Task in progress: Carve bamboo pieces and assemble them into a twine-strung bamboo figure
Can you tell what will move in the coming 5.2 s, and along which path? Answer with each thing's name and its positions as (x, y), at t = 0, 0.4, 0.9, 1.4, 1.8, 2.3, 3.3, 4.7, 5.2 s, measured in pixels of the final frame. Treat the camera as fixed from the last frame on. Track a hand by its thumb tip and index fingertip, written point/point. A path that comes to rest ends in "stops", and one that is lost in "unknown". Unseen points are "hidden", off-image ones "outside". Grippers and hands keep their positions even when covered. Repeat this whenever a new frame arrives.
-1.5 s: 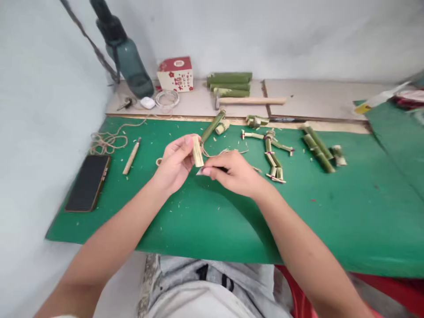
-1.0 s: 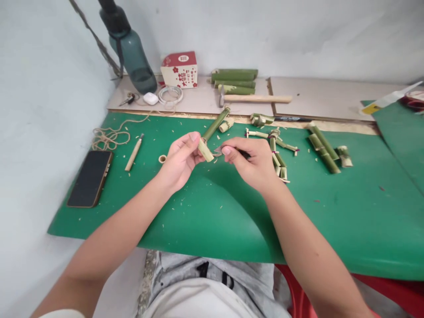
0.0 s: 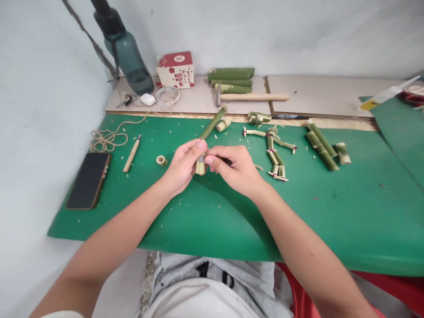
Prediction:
short pale carved bamboo piece: (200, 163) (200, 164) (198, 161) (196, 159) (198, 155) (197, 154) (205, 153) stops
left hand: (208, 140)/(206, 153) (208, 138)/(200, 154) (207, 137)/(203, 153) (198, 130)/(202, 155) (196, 131)/(203, 150) (195, 131)/(201, 149) (203, 137)/(207, 138) (204, 140)/(211, 136) (205, 142)/(212, 140)
right hand: (205, 157)/(207, 169) (205, 157)/(205, 166) (205, 157)/(203, 166) (209, 154)/(207, 161) (208, 154)/(204, 161) (208, 151)/(210, 164) (211, 149)/(212, 159) (212, 151)/(212, 162) (212, 152)/(216, 165)

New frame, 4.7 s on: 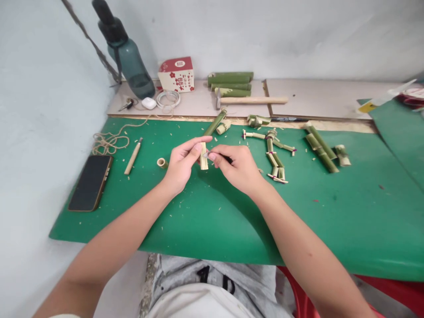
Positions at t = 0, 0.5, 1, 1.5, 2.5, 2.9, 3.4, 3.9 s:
short pale carved bamboo piece: (203, 156) (203, 158) (197, 150) (202, 154) stops
left hand: (203, 143)/(211, 139) (204, 144)/(211, 142) (197, 135)/(203, 134) (203, 142)/(208, 138) stops

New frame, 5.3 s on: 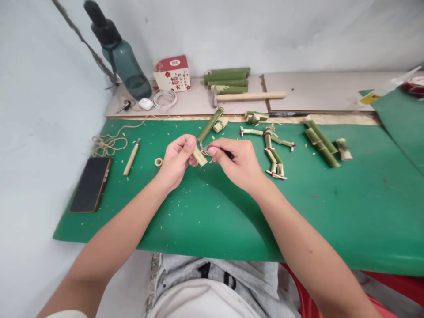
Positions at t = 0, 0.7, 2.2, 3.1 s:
yellow and black utility knife: (226, 154) (218, 161) (218, 161) (222, 158)
right hand: (208, 148)/(206, 155) (202, 158)/(204, 168) (201, 158)/(199, 165) (204, 157)/(204, 164)

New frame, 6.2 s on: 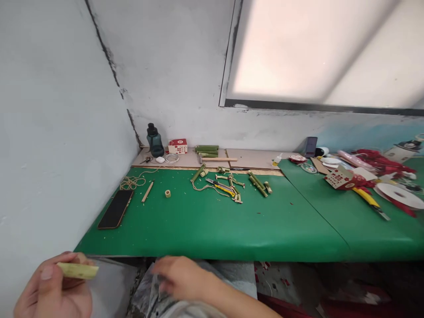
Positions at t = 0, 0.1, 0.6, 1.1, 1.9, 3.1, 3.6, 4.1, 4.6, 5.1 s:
short pale carved bamboo piece: (78, 270) (109, 262) (216, 216) (223, 204) (219, 202) stops
green bamboo tube strung with twine: (198, 173) (198, 173) (198, 173) (198, 173) (200, 180) (200, 178) (197, 181) (201, 184) stops
left hand: (64, 261)/(76, 262) (98, 251)/(104, 252) (212, 206)/(214, 202) (200, 195)/(201, 196) (205, 197)/(205, 201) (204, 193)/(205, 190) (209, 201)/(213, 203) (201, 197)/(202, 190) (201, 198)/(206, 190) (209, 203)/(211, 198)
right hand: (157, 300)/(144, 287) (174, 279)/(162, 270) (214, 217)/(212, 224) (222, 207)/(222, 208) (219, 205)/(217, 205) (220, 208)/(218, 209) stops

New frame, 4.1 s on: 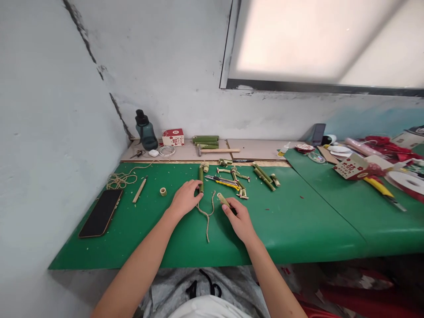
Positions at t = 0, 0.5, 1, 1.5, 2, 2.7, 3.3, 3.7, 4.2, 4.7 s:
short pale carved bamboo piece: (223, 201) (223, 200) (223, 201) (222, 201) (222, 201) (222, 201) (220, 203) (219, 205) (217, 208) (215, 210)
left hand: (202, 193)/(203, 184) (202, 194)/(207, 185) (211, 199)/(214, 194) (204, 201)/(215, 196) (206, 205)/(219, 197) (206, 197)/(214, 195) (208, 202)/(217, 194) (208, 203)/(218, 191) (209, 191)/(211, 187) (199, 193)/(214, 186)
right hand: (223, 203)/(222, 207) (223, 203)/(223, 207) (223, 204)/(221, 207) (223, 204)/(222, 206) (223, 205)/(221, 206) (222, 205)/(221, 206) (220, 208)/(217, 205) (219, 209)/(217, 206) (218, 212)/(214, 209) (216, 214)/(214, 213)

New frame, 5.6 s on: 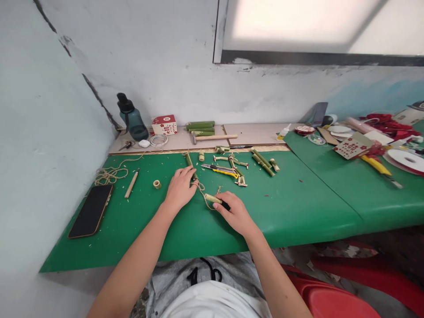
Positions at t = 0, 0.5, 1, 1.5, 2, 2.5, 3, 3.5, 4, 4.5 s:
green bamboo tube strung with twine: (190, 163) (191, 165) (191, 165) (191, 166) (190, 168) (193, 167) (196, 168) stops
left hand: (196, 180)/(198, 169) (196, 181)/(197, 172) (197, 180)/(198, 178) (196, 180)/(197, 171) (195, 178)/(191, 172) (195, 179)/(191, 174) (194, 180)/(191, 179) (195, 179)/(190, 185) (195, 178)/(191, 185) (186, 184)/(187, 184)

